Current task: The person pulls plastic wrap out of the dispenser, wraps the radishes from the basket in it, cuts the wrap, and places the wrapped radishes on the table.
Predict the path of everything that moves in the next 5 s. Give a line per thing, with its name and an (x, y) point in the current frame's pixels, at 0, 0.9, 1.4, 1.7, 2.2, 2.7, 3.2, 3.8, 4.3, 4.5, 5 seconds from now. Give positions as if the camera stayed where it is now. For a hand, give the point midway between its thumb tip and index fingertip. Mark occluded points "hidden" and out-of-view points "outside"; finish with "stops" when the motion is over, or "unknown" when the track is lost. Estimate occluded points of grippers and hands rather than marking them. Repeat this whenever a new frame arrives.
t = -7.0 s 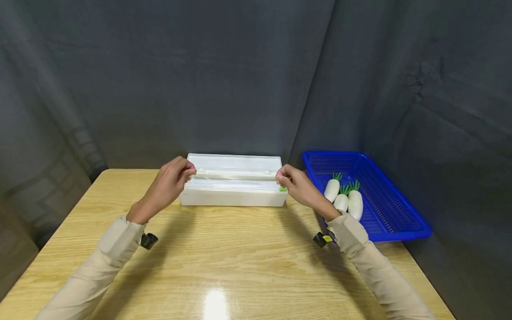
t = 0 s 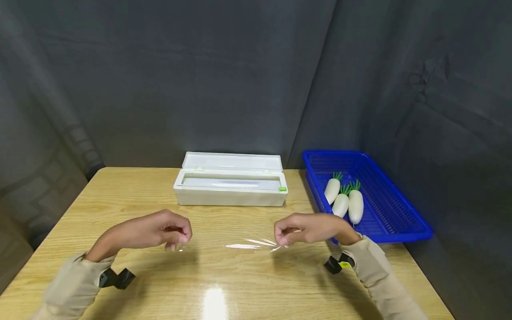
clear plastic wrap sheet: (232, 219) (231, 227) (231, 228) stops
left hand: (185, 246) (190, 260) (195, 264) (195, 267) (194, 268) (196, 268) (197, 269) (202, 251) (193, 205) (192, 195) (188, 186)
right hand: (285, 248) (278, 261) (274, 264) (272, 266) (272, 264) (274, 258) (275, 256) (278, 243) (284, 223) (287, 220) (296, 213)

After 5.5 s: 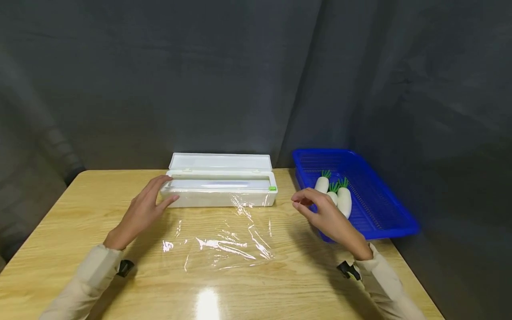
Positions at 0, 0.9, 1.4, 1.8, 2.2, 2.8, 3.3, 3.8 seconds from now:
right hand: (296, 204) (315, 195) (322, 193) (329, 192) (337, 195) (343, 200) (335, 207) (331, 211)

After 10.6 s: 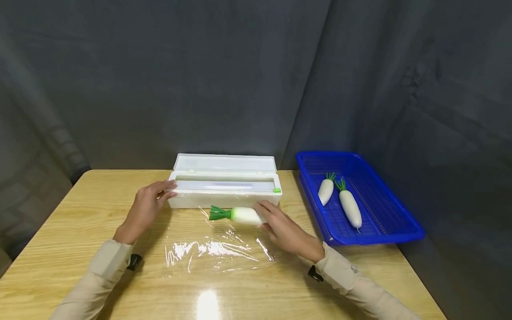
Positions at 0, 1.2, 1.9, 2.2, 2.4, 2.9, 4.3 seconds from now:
white radish with green leaves: (247, 216) (229, 230) (229, 237) stops
left hand: (175, 189) (176, 189) (175, 189) (175, 189) (176, 189) (176, 188) (174, 283)
right hand: (257, 218) (236, 234) (236, 240) (237, 241) (241, 240) (257, 251) (275, 261)

